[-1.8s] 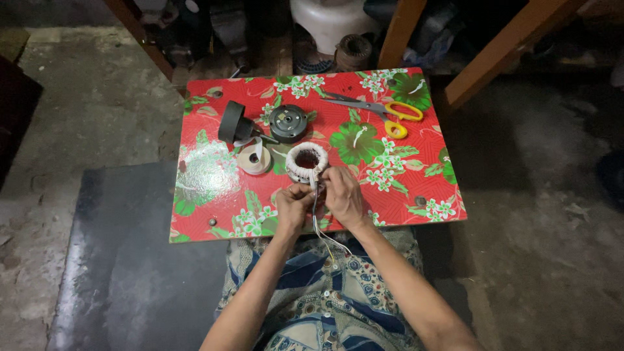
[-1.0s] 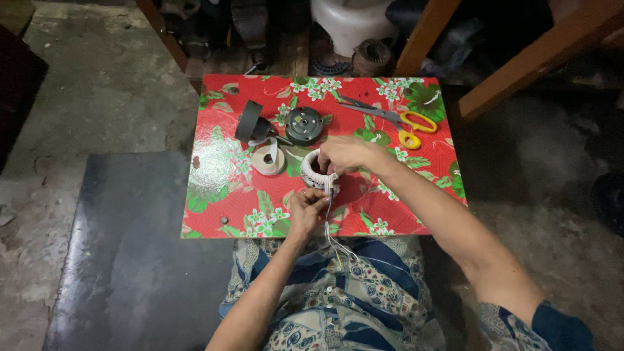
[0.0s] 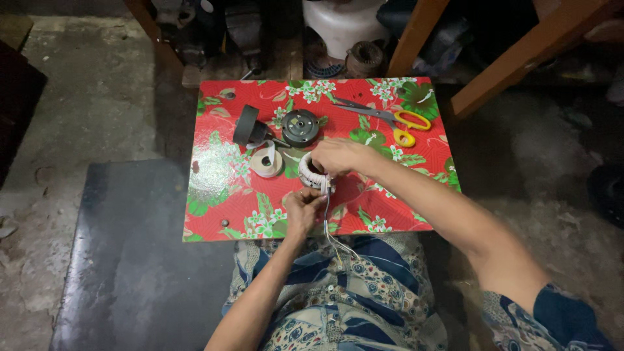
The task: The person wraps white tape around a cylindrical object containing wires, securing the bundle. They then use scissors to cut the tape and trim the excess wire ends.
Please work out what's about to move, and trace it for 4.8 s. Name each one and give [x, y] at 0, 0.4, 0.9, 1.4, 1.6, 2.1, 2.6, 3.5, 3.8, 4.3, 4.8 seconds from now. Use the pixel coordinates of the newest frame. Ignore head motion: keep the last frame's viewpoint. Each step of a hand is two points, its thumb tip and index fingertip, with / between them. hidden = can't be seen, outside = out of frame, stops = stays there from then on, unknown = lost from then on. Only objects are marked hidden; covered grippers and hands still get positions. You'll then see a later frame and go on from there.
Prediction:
strip of white tape: [325, 180] [322, 181] [324, 176] [323, 164] [322, 163] [320, 157] [328, 160] [318, 157] [320, 154] stops
left hand: [325, 196]/[325, 197] [324, 195]/[325, 197] [324, 195]/[324, 190] [322, 191]/[322, 188] [320, 190]/[320, 188] [321, 175]/[313, 154] [324, 163]/[321, 164] [317, 157]/[314, 157] stops
right hand: [331, 172]/[327, 169] [320, 164]/[325, 164] [320, 156]/[319, 153] [321, 144]/[321, 139] [316, 145]/[323, 138] [322, 148]/[321, 143] [335, 141]/[329, 137] [321, 171]/[324, 163] [332, 170]/[322, 158] [322, 173]/[326, 166] [320, 171]/[314, 159]

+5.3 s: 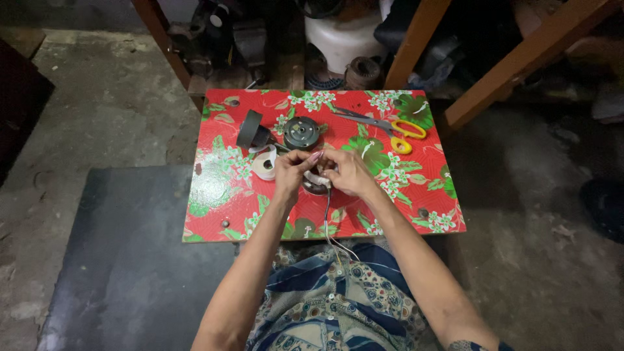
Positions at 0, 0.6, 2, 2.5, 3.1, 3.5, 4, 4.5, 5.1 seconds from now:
strip of white tape: [319, 156] [318, 156] [319, 154] [313, 158] [316, 161] [324, 167] [326, 166] [325, 165] [325, 154]
left hand: [315, 157]/[313, 158] [314, 158]/[312, 159] [319, 166]/[316, 161] [318, 167]/[310, 144] [319, 194]/[323, 148] [327, 192]/[322, 153] [330, 193]/[322, 150] [330, 192]/[322, 150] [327, 176]/[319, 156]
right hand: [325, 172]/[322, 165] [328, 166]/[326, 162] [321, 173]/[325, 155] [316, 166]/[322, 162] [314, 157]/[321, 156] [317, 152]/[324, 154] [319, 148]/[324, 153] [318, 146]/[324, 151] [324, 159]/[330, 161]

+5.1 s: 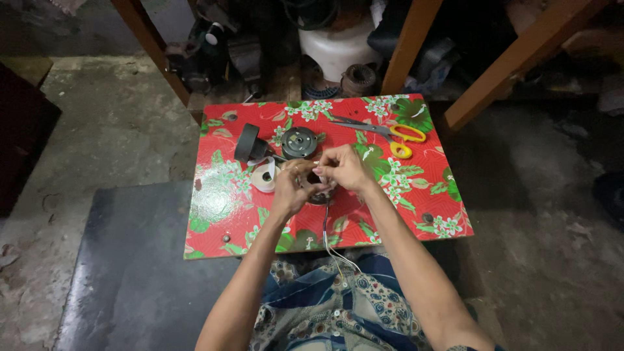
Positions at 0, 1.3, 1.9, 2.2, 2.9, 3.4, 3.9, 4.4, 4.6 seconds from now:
strip of white tape: [318, 166] [317, 167] [312, 178] [313, 171] [316, 173] [318, 175] [320, 179] [325, 188] [326, 189]
left hand: [321, 188]/[312, 169] [315, 173]/[311, 171] [317, 207]/[310, 156] [316, 198]/[316, 181] [310, 198]/[313, 186] [311, 198]/[315, 184] [322, 183]/[318, 178] [319, 176]/[311, 179] [321, 176]/[309, 180]
right hand: [316, 171]/[323, 173] [318, 179]/[318, 172] [314, 171]/[318, 168] [312, 167]/[316, 166] [312, 160]/[318, 161] [314, 165]/[318, 167] [318, 176]/[320, 172] [331, 186]/[331, 186] [333, 186]/[332, 186]

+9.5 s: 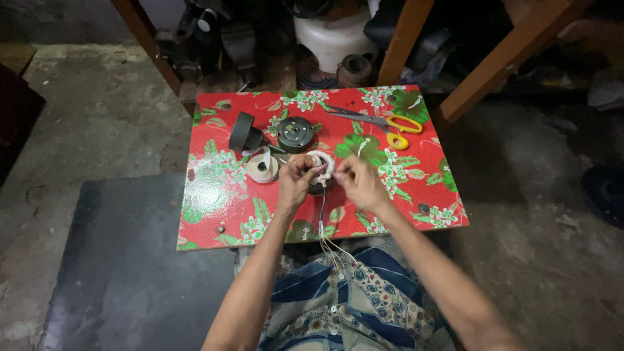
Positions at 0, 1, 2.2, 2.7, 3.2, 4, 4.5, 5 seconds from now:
right hand: [342, 170]/[344, 171] [336, 175]/[340, 170] [335, 160]/[336, 166] [332, 181]/[335, 175] [335, 184]/[338, 180] [332, 185]/[333, 183] [332, 179]/[335, 180] [330, 180]/[335, 179]

